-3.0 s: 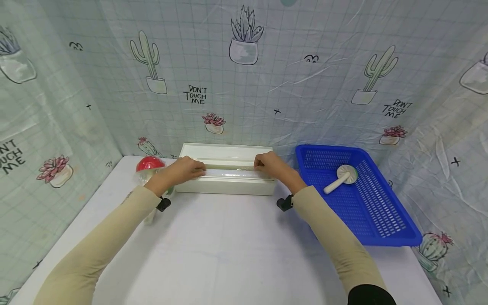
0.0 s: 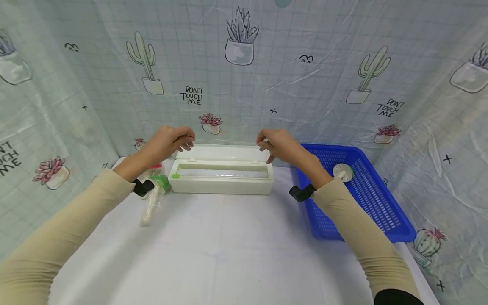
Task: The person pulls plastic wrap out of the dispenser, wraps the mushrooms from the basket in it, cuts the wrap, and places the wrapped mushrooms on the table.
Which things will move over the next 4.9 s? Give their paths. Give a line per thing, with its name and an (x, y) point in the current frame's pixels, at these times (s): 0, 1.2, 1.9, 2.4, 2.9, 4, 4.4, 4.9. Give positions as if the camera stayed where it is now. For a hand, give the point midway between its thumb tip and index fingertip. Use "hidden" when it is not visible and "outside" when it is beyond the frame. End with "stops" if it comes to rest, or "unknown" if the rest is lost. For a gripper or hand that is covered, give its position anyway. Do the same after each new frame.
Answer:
clear plastic wrap sheet: (225, 158) (225, 158) (219, 154) (218, 149) (218, 144) (220, 141) (221, 144) (224, 171)
left hand: (190, 141) (190, 160) (165, 144) (163, 133) (160, 122) (154, 116) (150, 125) (147, 181)
right hand: (258, 147) (258, 143) (259, 135) (264, 125) (266, 113) (274, 108) (281, 116) (290, 167)

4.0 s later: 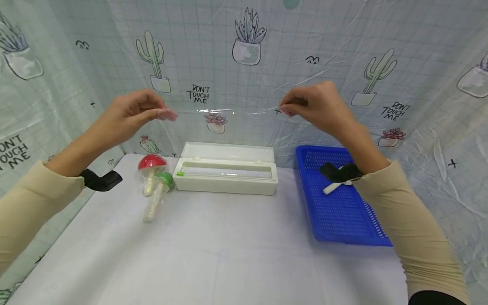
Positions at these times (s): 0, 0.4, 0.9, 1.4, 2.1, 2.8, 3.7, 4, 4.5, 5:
clear plastic wrap sheet: (226, 139) (227, 142) (230, 168) (227, 236) stops
left hand: (163, 112) (160, 121) (156, 176) (171, 291) (187, 249) stops
right hand: (281, 108) (288, 115) (297, 165) (273, 283) (263, 281) (309, 188) (324, 173) (327, 169) (332, 165) (344, 166)

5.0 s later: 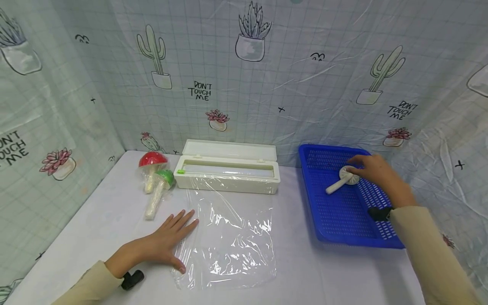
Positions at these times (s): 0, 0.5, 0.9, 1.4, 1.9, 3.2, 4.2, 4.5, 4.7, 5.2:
green-capped toy mushroom: (344, 180) (342, 178) (340, 179) (342, 180) (341, 182) (335, 168) (333, 182) (315, 194) (296, 197) (241, 220)
right hand: (348, 166) (351, 174) (347, 173) (342, 176) (336, 171) (327, 169) (323, 184) (304, 197) (285, 202) (230, 223)

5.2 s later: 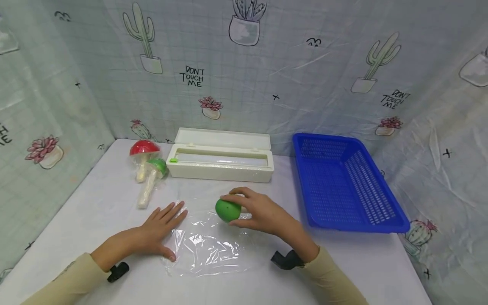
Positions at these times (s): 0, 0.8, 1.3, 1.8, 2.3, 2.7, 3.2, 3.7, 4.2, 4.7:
green-capped toy mushroom: (235, 210) (210, 228) (212, 228) (213, 227) (214, 227) (215, 224) (215, 216) (215, 216) (215, 216) (216, 211)
clear plastic wrap sheet: (215, 225) (215, 225) (215, 225) (215, 225) (221, 218) (222, 209) (223, 204) (219, 199) stops
left hand: (180, 236) (179, 236) (180, 238) (177, 257) (193, 243) (204, 211) (196, 198) (198, 195) (200, 197) (203, 200)
right hand: (224, 213) (199, 231) (202, 231) (204, 229) (204, 229) (212, 224) (240, 245) (234, 207) (232, 205) (230, 210)

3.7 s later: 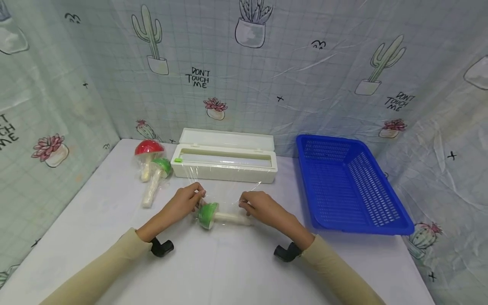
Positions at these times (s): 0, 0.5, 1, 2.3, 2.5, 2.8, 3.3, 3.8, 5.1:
green-capped toy mushroom: (220, 217) (220, 217) (221, 211) (223, 203) (223, 203) (223, 202) (229, 187) (231, 174) (233, 148)
clear plastic wrap sheet: (224, 199) (223, 196) (223, 195) (226, 190) (226, 191) (225, 189) (227, 181) (229, 170) (231, 156)
left hand: (202, 195) (204, 197) (208, 199) (209, 192) (208, 191) (204, 187) (211, 189) (216, 168) (211, 140)
right hand: (239, 207) (236, 205) (234, 211) (243, 208) (243, 210) (239, 208) (242, 188) (245, 178) (245, 149)

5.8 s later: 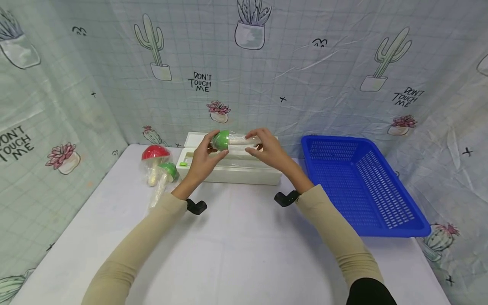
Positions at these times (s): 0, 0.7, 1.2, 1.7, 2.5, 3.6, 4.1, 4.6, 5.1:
green-capped toy mushroom: (232, 141) (234, 135) (232, 129) (232, 130) (226, 120) (221, 173) (227, 204) stops
clear plastic wrap sheet: (233, 151) (235, 145) (235, 141) (235, 141) (231, 132) (228, 170) (229, 188) stops
left hand: (221, 141) (222, 132) (222, 124) (220, 124) (212, 115) (206, 168) (215, 198) (208, 204) (205, 205)
right hand: (245, 143) (255, 138) (255, 130) (254, 126) (250, 116) (243, 169) (249, 207) (246, 203) (247, 203)

